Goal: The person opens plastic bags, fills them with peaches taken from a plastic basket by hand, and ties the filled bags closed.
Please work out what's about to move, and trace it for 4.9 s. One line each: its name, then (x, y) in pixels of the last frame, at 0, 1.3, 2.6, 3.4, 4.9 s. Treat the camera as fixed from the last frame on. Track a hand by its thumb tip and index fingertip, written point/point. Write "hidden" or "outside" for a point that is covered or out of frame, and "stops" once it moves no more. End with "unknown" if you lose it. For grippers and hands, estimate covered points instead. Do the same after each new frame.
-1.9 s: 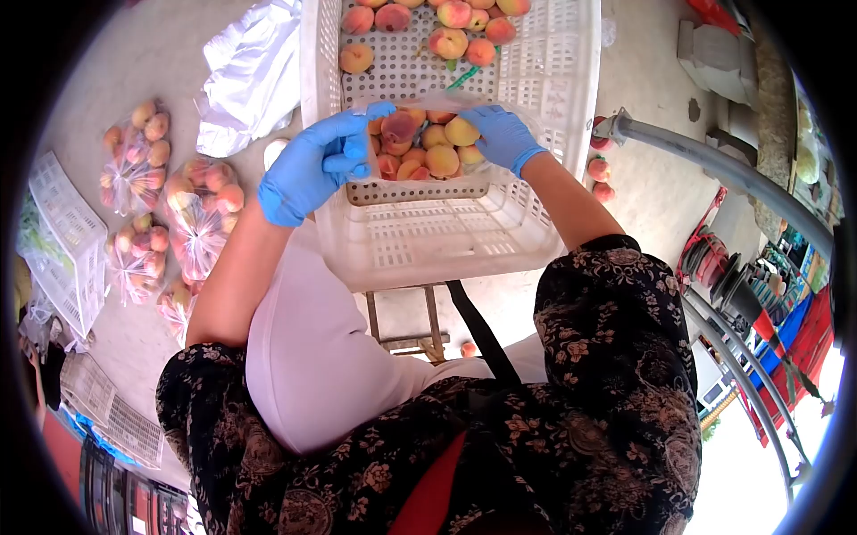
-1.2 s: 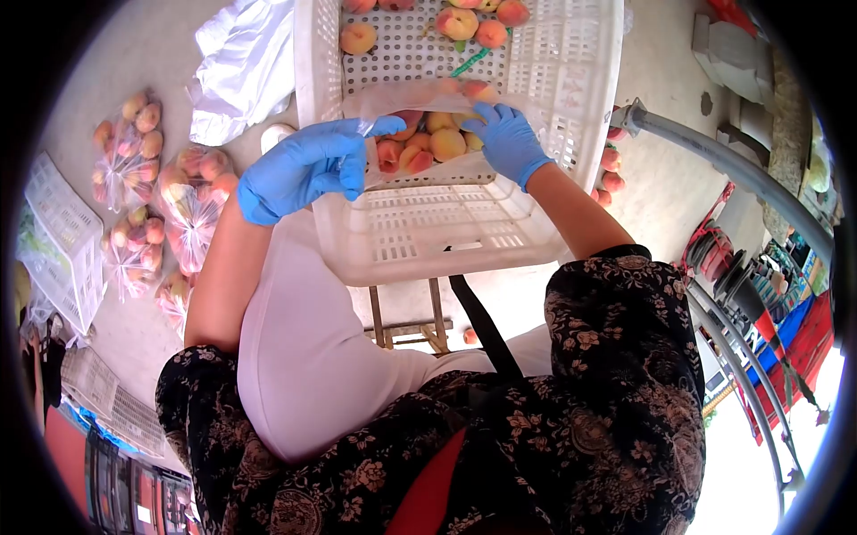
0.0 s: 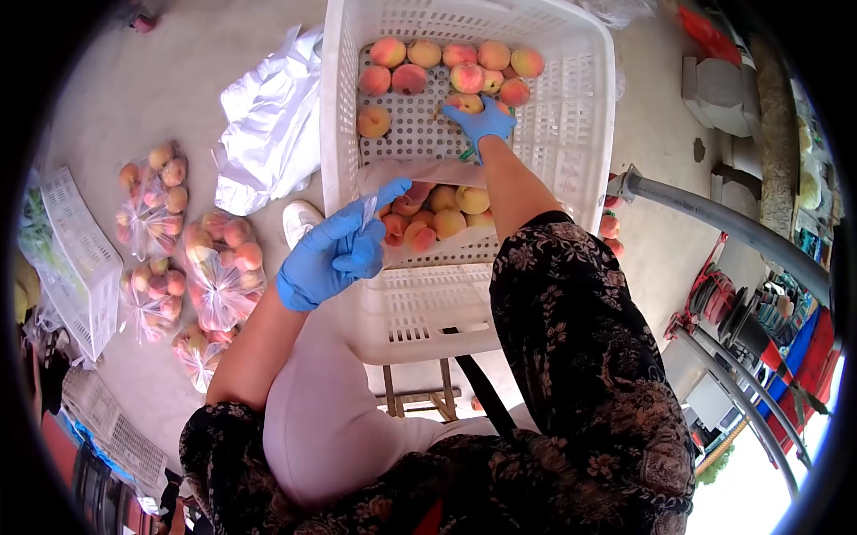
clear plastic bag of peaches: (431, 211) (496, 223) (411, 221) (426, 220) (545, 467)
red-orange peach: (497, 111) (658, 253) hidden hidden hidden
yellow-orange peach: (374, 122) (374, 122) (395, 113) (412, 222) hidden
red and yellow peach: (465, 104) (465, 104) (465, 104) (435, 139) hidden
left hand: (358, 206)/(404, 191) (376, 212)/(409, 195) (361, 212)/(403, 200) (367, 208)/(404, 193) (394, 531)/(425, 500)
right hand: (446, 113)/(484, 97) (655, 247)/(629, 232) (394, 124)/(398, 110) (431, 144)/(441, 127) (696, 399)/(675, 405)

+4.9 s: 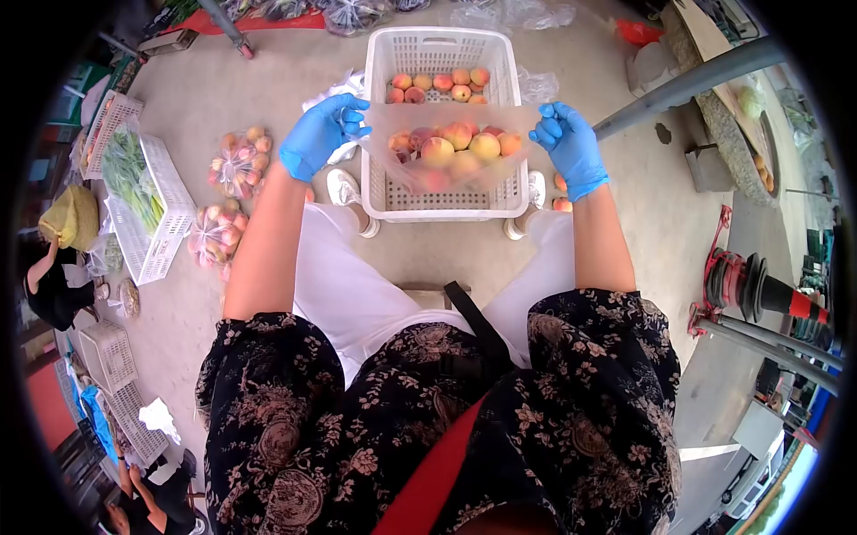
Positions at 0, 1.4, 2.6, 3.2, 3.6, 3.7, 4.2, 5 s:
clear plastic bag of peaches: (451, 150) (435, 139) (426, 164) (429, 147) (434, 153) (432, 153) (423, 154) (428, 143)
large pink-red peach: hidden (447, 175) (559, 198) stops
left hand: (351, 100)/(368, 106) (393, 146)/(404, 149) (404, 148)/(410, 149) (437, 157)/(447, 169) (444, 174)/(448, 177) (437, 170)/(441, 172) (402, 164)/(399, 165) (439, 167)/(443, 158)
right hand: (555, 106)/(541, 114) (456, 160)/(446, 162) (447, 148)/(447, 154) (440, 170)/(435, 173) (445, 180)/(446, 181) (451, 169)/(450, 174) (473, 154)/(478, 158) (428, 154)/(427, 161)

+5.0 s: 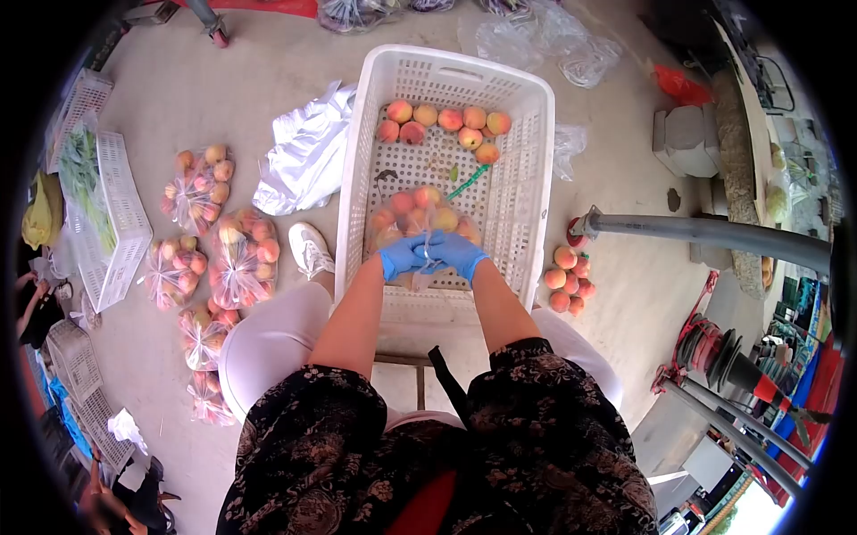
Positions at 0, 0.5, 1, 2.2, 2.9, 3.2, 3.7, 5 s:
clear plastic bag of peaches: (422, 225) (426, 230) (417, 221) (228, 387) (280, 400) stops
white plastic basket: (445, 185) (445, 185) (445, 185) (445, 185) (445, 185) (445, 185) (442, 207) (404, 186)
left hand: (431, 260)/(437, 242) (384, 235)/(383, 241) (442, 252)/(446, 252) (200, 506)/(205, 501) (251, 442)/(252, 442) (206, 404)/(209, 399) (287, 412)/(290, 408) (272, 226)/(236, 198)
right hand: (420, 246)/(418, 250) (470, 248)/(475, 252) (448, 246)/(444, 250) (155, 461)/(144, 453) (525, 308)/(529, 286) (539, 260)/(550, 255) (517, 271)/(523, 254) (496, 258)/(493, 253)

